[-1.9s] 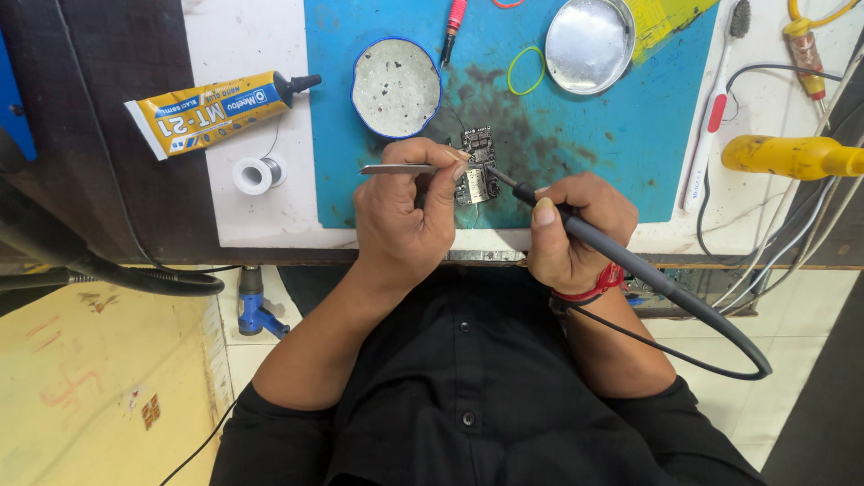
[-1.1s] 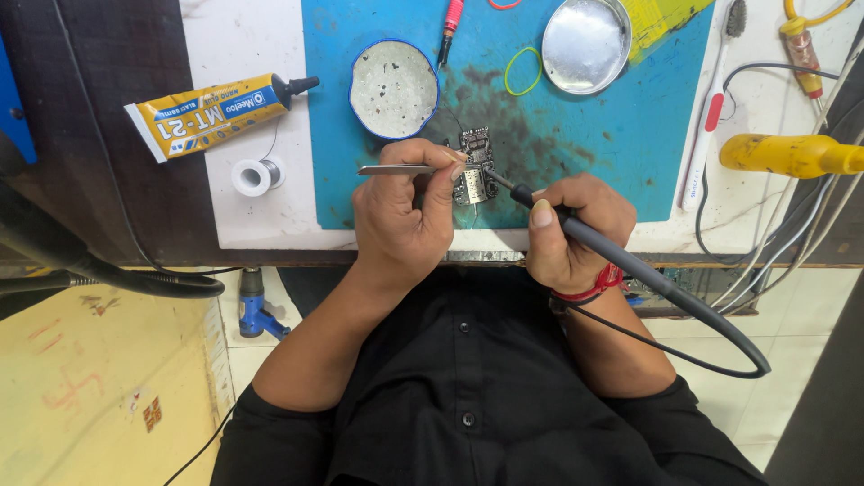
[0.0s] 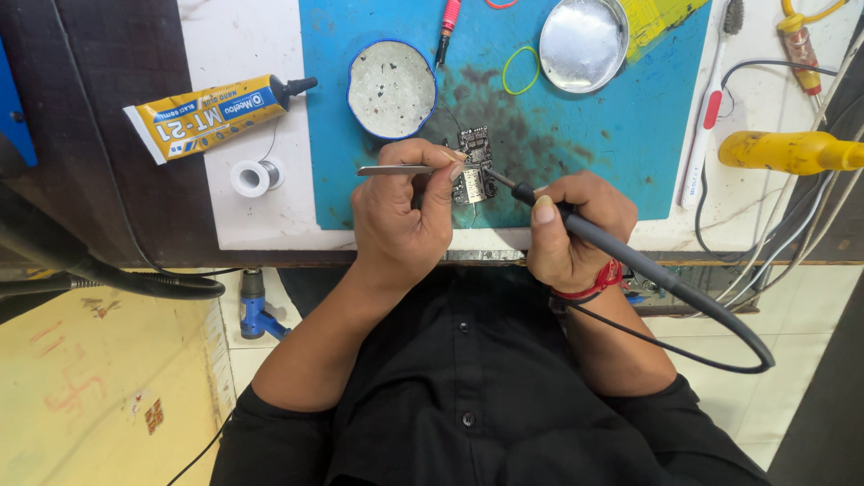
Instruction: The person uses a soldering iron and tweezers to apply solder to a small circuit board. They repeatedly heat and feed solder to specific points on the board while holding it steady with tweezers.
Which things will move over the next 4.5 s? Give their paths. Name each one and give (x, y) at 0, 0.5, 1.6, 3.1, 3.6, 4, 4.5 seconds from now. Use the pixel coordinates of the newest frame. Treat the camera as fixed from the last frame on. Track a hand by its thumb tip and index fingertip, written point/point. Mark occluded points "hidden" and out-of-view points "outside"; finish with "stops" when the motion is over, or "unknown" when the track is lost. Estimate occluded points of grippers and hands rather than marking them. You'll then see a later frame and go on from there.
soldering iron with grey handle: (585, 229) (597, 232) (591, 234) (573, 246) stops

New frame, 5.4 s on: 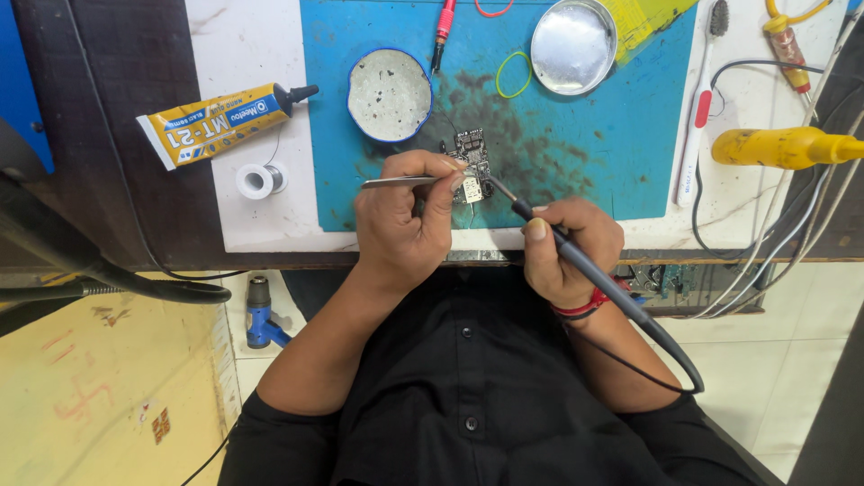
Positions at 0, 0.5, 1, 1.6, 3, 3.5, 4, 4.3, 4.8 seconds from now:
soldering iron with grey handle: (567, 251) (562, 253) (561, 253) (560, 253) (511, 220) (590, 217) (578, 231) (573, 232) (566, 230)
right hand: (534, 218)/(545, 214) (527, 217)/(540, 219) (527, 216)/(540, 218) (528, 217)/(539, 220) (474, 202)/(499, 158) (542, 191)/(551, 173) (537, 197)/(543, 198) (530, 196)/(536, 198) (525, 194)/(530, 193)

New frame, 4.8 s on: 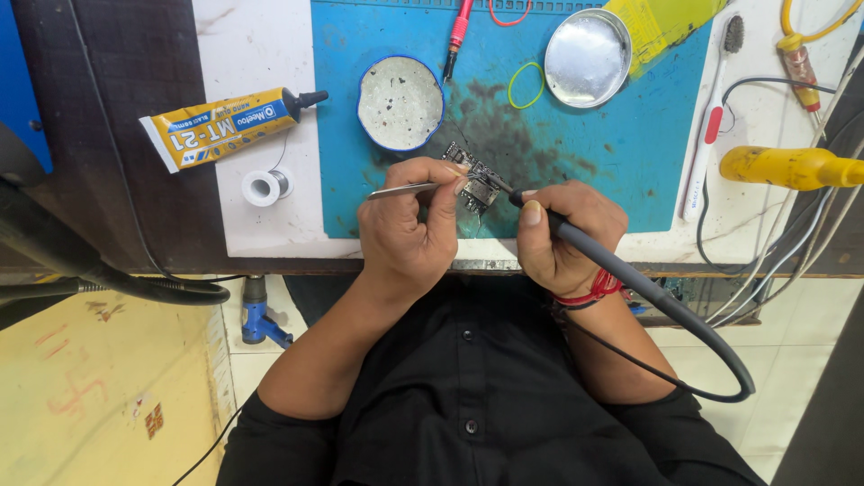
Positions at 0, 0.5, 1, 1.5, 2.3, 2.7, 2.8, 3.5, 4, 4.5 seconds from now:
soldering iron with grey handle: (571, 236) (569, 234) (581, 234) (575, 207) (591, 205) (584, 214) (584, 215) (580, 214) (575, 217) (568, 221)
metal tweezers: (416, 188) (417, 186) (416, 182) (372, 214) (413, 181) (414, 185) stops
left hand: (458, 179)/(445, 172) (458, 178)/(445, 171) (454, 174)/(443, 168) (403, 195)/(391, 189) (453, 169)/(446, 162) (455, 176)/(447, 168) stops
right hand: (531, 199)/(536, 198) (528, 198)/(534, 198) (538, 195)/(543, 192) (535, 175)/(551, 146) (542, 172)/(545, 176) (533, 179)/(539, 189) (531, 179)/(538, 189) (527, 177)/(533, 186) (521, 183)/(528, 191) (516, 188)/(524, 192)

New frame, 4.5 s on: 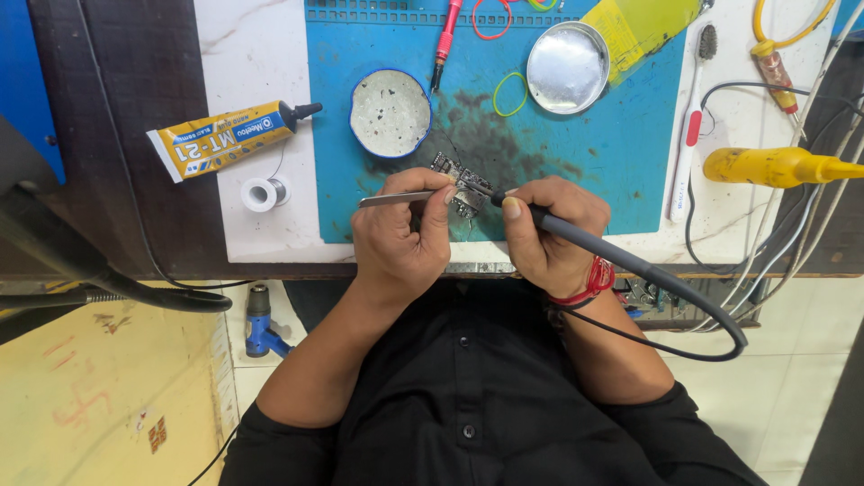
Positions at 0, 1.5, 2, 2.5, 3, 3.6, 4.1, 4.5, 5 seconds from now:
soldering iron with grey handle: (559, 227) (555, 232) (584, 226) (576, 222) (576, 222) (575, 223) (571, 223) (571, 223) (560, 229)
metal tweezers: (410, 197) (411, 195) (413, 202) (415, 202) (416, 200) (415, 202) (415, 202) (415, 202) (393, 200)
left hand: (451, 187)/(442, 180) (449, 187)/(441, 180) (454, 191)/(445, 184) (455, 190)/(447, 184) (457, 191)/(449, 184) (456, 191)/(448, 185) (455, 192)/(447, 185) (455, 192)/(447, 185) (435, 189)/(424, 180)
right hand: (507, 196)/(516, 199) (507, 196)/(514, 201) (537, 188)/(539, 194) (529, 182)/(533, 193) (529, 182)/(533, 193) (527, 183)/(531, 194) (526, 185)/(531, 194) (523, 184)/(529, 195) (519, 180)/(523, 163)

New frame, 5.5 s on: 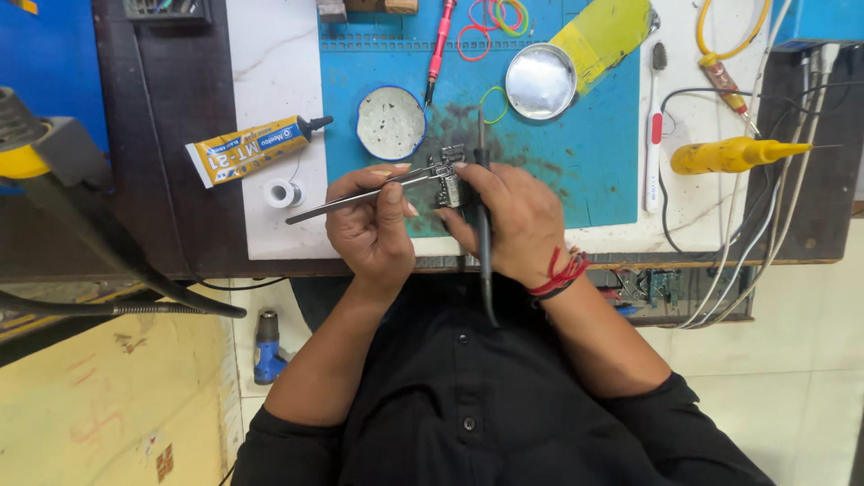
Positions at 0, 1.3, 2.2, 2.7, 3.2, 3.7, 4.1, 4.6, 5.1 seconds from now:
soldering iron with grey handle: (483, 223) (540, 272) (541, 269) (542, 269) (540, 269) (546, 252) (538, 266) (564, 244) (551, 257)
metal tweezers: (367, 196) (406, 204) (405, 202) (405, 203) (405, 202) (392, 207) (354, 253) (338, 150) (341, 157)
left hand: (394, 188)/(378, 177) (442, 196)/(435, 192) (440, 196)/(433, 192) (440, 195)/(434, 191) (440, 195)/(434, 191) (429, 196)/(420, 188) (390, 218)/(375, 212) (372, 137)/(364, 127) (376, 143)/(368, 134)
right hand: (444, 211)/(460, 164) (494, 237)/(506, 233) (494, 233)/(505, 231) (494, 232)/(506, 230) (492, 232)/(505, 230) (508, 212)/(521, 208) (516, 232)/(513, 221) (529, 202)/(537, 196) (515, 212)/(525, 201)

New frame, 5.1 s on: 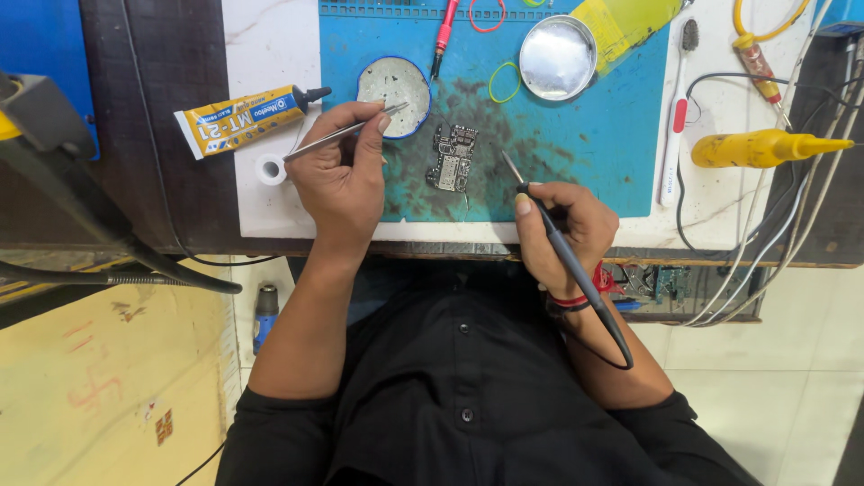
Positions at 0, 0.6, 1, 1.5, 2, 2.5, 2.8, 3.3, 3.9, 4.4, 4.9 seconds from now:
metal tweezers: (346, 131) (342, 136) (347, 133) (342, 139) (406, 187) (414, 185) (414, 184) (411, 185) (414, 187) stops
left hand: (383, 118)/(375, 108) (381, 124)/(371, 114) (384, 120)/(377, 109) (382, 126)/(373, 119) (447, 177)/(442, 172) (450, 179)/(444, 175) stops
right hand: (525, 197)/(536, 186) (525, 201)/(538, 190) (523, 201)/(535, 191) (522, 202)/(535, 191) (518, 203)/(527, 193) (507, 203)/(516, 203) (505, 201)/(515, 202) (506, 202)/(516, 204) stops

